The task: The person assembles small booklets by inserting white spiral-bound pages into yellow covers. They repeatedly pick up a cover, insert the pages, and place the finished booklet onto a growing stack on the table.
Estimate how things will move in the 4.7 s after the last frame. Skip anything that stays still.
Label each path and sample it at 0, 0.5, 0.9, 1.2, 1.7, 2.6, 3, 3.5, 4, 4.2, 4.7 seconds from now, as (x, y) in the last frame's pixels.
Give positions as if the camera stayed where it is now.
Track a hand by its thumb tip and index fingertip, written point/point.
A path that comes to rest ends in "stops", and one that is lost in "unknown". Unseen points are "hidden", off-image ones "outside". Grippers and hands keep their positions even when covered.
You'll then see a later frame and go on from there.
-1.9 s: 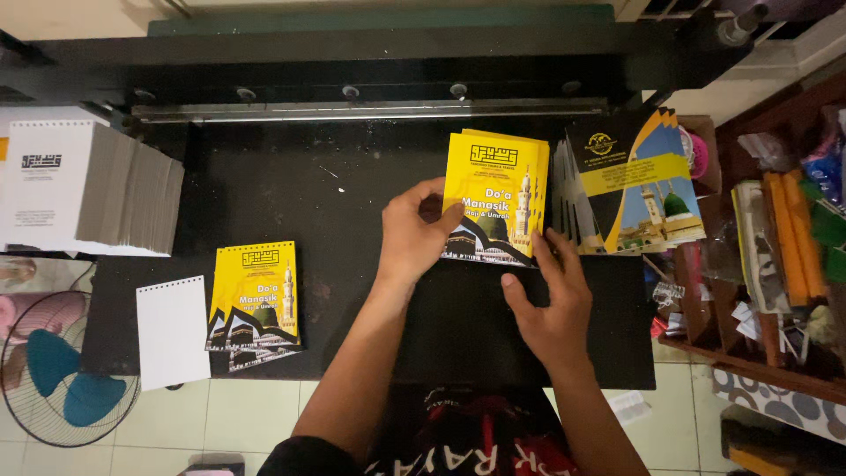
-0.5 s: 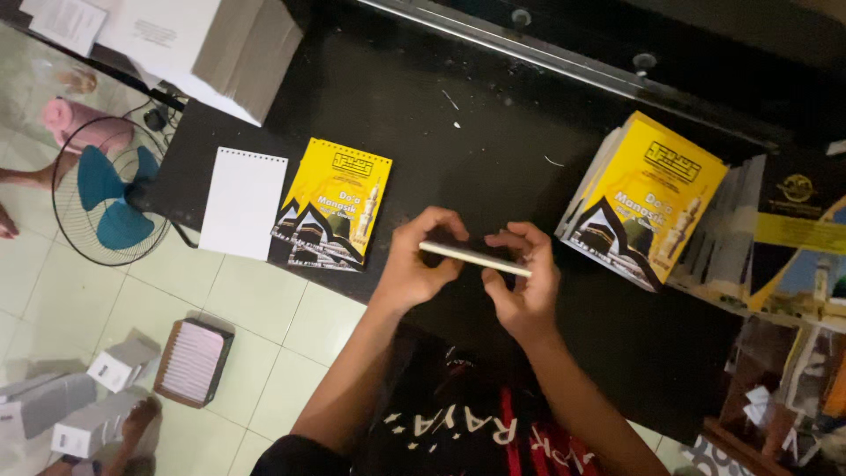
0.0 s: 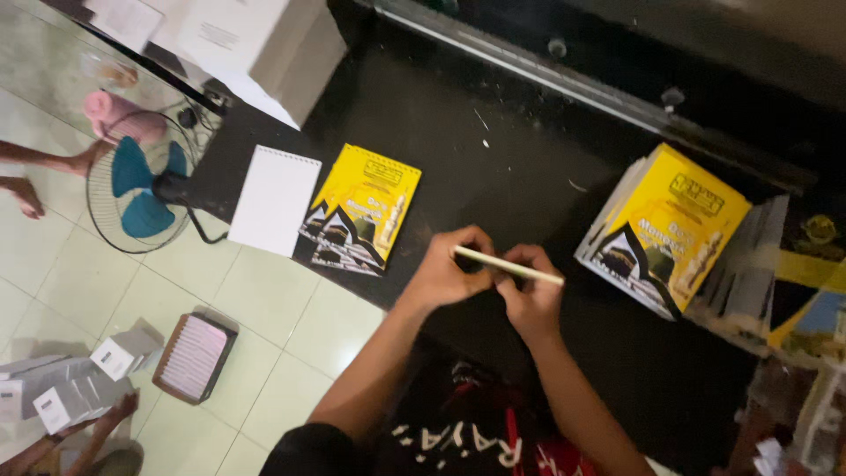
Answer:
yellow booklet: (509, 266) (513, 259) (464, 191) (427, 122) (400, 66) (403, 62) (404, 52) (390, 156) (372, 222) (365, 220) (365, 220)
left hand: (494, 275)/(492, 260) (494, 277)/(495, 265) (448, 218)/(458, 193) (288, 172)/(275, 152) (189, 147)/(188, 145) (181, 160)/(204, 162) (176, 157)/(204, 159) (168, 153)/(200, 160) (164, 157)/(194, 160) (149, 163)/(156, 158) (564, 215)/(567, 180)
right hand: (501, 276)/(508, 260) (500, 282)/(520, 257) (472, 243)/(510, 206) (421, 158)/(455, 130) (390, 90)/(417, 76) (387, 75)/(430, 48) (390, 73)/(429, 45) (370, 186)/(419, 161) (361, 265)/(405, 243) (409, 283)/(434, 254) (684, 306)/(729, 293)

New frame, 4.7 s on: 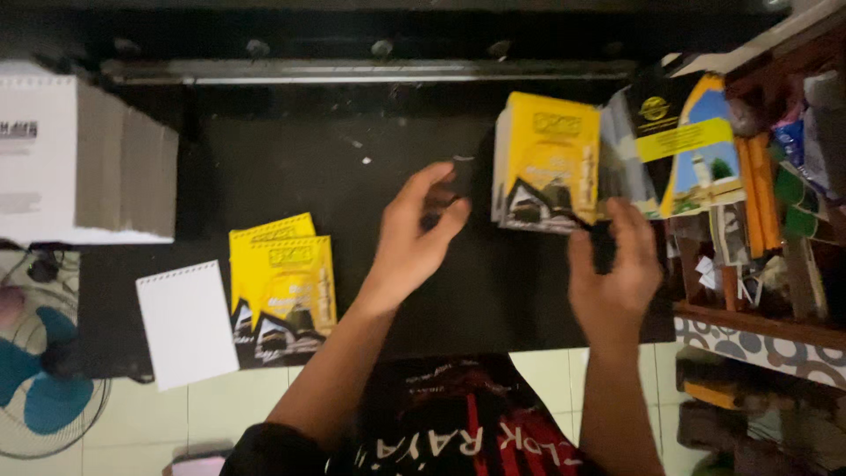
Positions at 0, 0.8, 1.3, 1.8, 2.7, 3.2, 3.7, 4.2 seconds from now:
yellow booklet: (553, 163) (539, 167) (532, 168) (521, 166) (426, 237) (434, 234) (364, 210) (261, 161)
left hand: (459, 207)/(446, 174) (513, 167)/(509, 145) (516, 173)/(504, 152) (502, 176)/(491, 153) (406, 243)/(404, 222) (416, 239)/(406, 230) (350, 227)/(347, 213) (165, 247)/(161, 248)
right hand: (588, 232)/(613, 204) (570, 223)/(589, 187) (573, 223)/(596, 183) (566, 228)/(587, 185) (425, 255)/(455, 206) (428, 242)/(433, 233) (389, 250)/(416, 201) (275, 194)/(303, 149)

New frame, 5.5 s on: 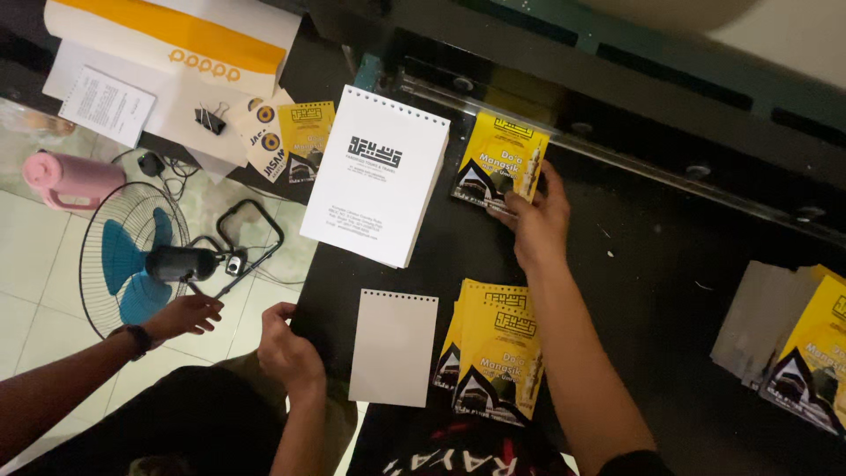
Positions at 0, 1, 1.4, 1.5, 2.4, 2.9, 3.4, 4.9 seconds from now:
yellow booklet: (501, 161) (528, 356) (522, 368) stops
yellow booklet: (813, 350) (813, 350) (813, 350) (813, 350) (817, 345) (798, 336) (722, 373) (697, 383)
left hand: (276, 326)/(294, 311) (258, 333)/(278, 320) (286, 370)/(287, 350) (330, 405)/(315, 384) (813, 369)/(814, 337) (792, 354)/(789, 327) (683, 410)/(685, 395) (702, 444)/(684, 430)
right hand: (508, 197)/(538, 163) (541, 401)/(564, 359) (577, 442)/(576, 388) (611, 465)/(600, 419) (829, 444)/outside (795, 424)/outside (708, 440)/(785, 402) (655, 384)/(668, 373)

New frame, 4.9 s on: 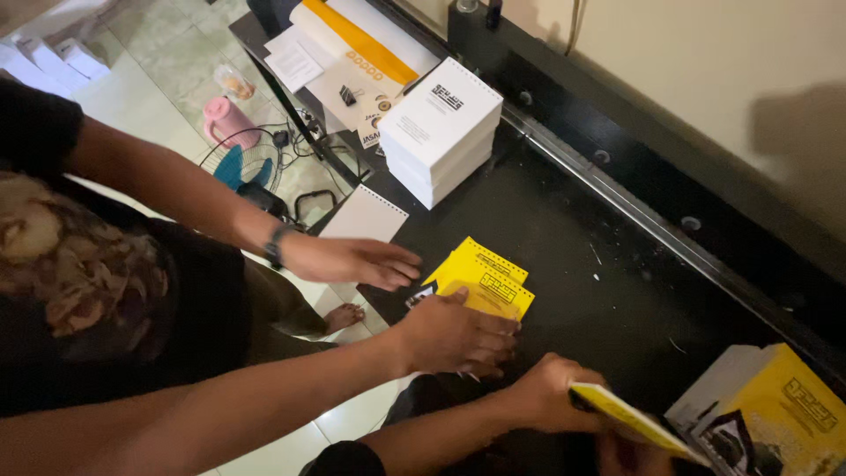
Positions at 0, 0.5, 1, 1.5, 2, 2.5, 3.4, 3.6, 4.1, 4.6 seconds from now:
yellow booklet: (641, 426) (574, 321) (530, 277) (530, 261) (523, 253) (545, 239) (532, 156) (532, 157) (533, 154) (513, 220)
left hand: (610, 418)/(600, 406) (568, 346)/(577, 318) (509, 265)/(515, 257) (517, 258)/(533, 241) (512, 269)/(523, 259) (478, 221)/(470, 202) (483, 294)/(480, 275) (482, 294)/(480, 274) (481, 292)/(480, 272) (465, 260)/(465, 242)
right hand: (603, 422)/(619, 419) (581, 379)/(615, 352) (542, 331)/(582, 302) (563, 306)/(569, 270) (558, 313)/(544, 271) (552, 289)/(587, 253) (529, 195)/(565, 183) (530, 198)/(565, 184) (532, 197)/(567, 182) (508, 266)/(554, 253)

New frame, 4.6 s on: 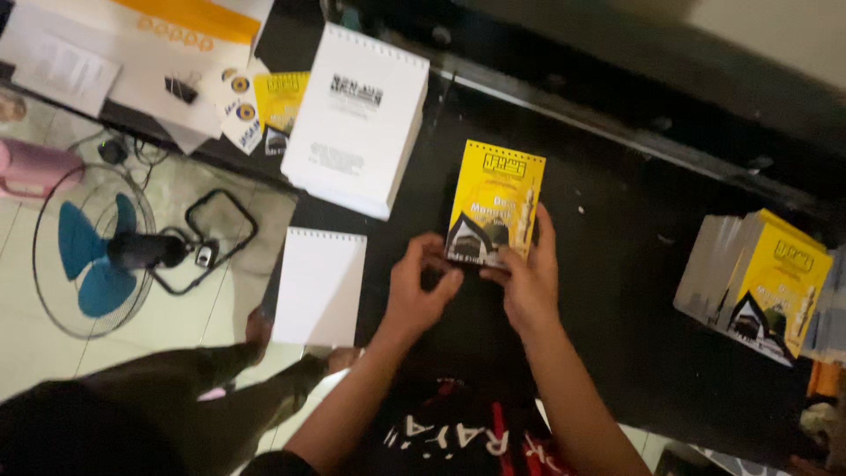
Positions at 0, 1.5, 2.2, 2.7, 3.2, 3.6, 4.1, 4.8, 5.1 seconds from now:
yellow booklet: (494, 206) (552, 325) hidden hidden hidden hidden hidden hidden hidden
yellow booklet: (776, 287) (782, 284) (684, 250) (570, 276) (506, 223) (466, 139) (474, 124) stops
left hand: (460, 269)/(445, 243) (768, 282)/(754, 255) (669, 274)/(683, 246) (550, 281)/(556, 270) (499, 235)/(490, 219) (455, 258)/(431, 232) (467, 183)/(468, 171) (450, 154)/(457, 154) (449, 163)/(455, 158)
right hand: (500, 247)/(537, 207) (800, 355)/(833, 333) (739, 356)/(818, 329) (570, 288)/(580, 269) (527, 264)/(555, 227) (478, 173)/(505, 153) (483, 145)/(516, 121) stops

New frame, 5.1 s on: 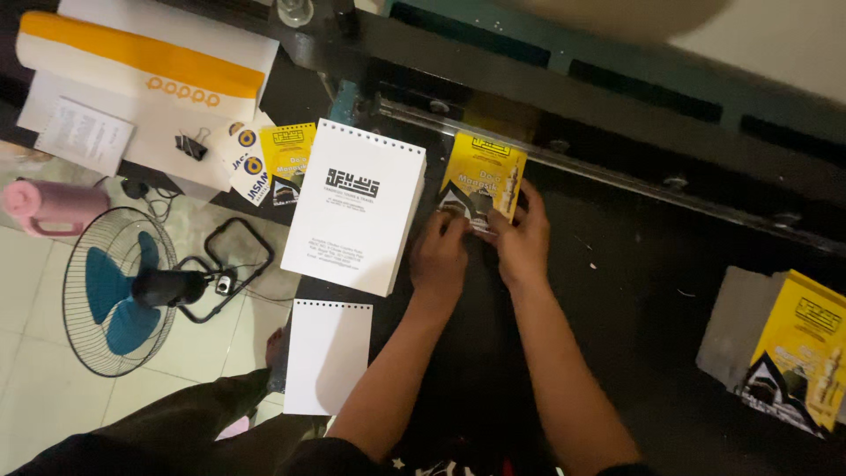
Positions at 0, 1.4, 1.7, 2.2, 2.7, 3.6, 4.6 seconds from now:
yellow booklet: (481, 182) (544, 318) (505, 364) (515, 380) (515, 380) hidden hidden
yellow booklet: (798, 353) (798, 353) (798, 353) (798, 353) (790, 351) (781, 336) (609, 366)
left hand: (458, 228)/(465, 225) (511, 348)/(490, 320) (498, 384)/(493, 360) (721, 409)/(705, 365) (802, 354)/(776, 319) (770, 367)/(778, 340) (618, 374)/(620, 362)
right hand: (491, 211)/(524, 181) (558, 363)/(584, 317) (582, 426)/(581, 367) outside (835, 452)/outside outside (609, 365)/(621, 353)

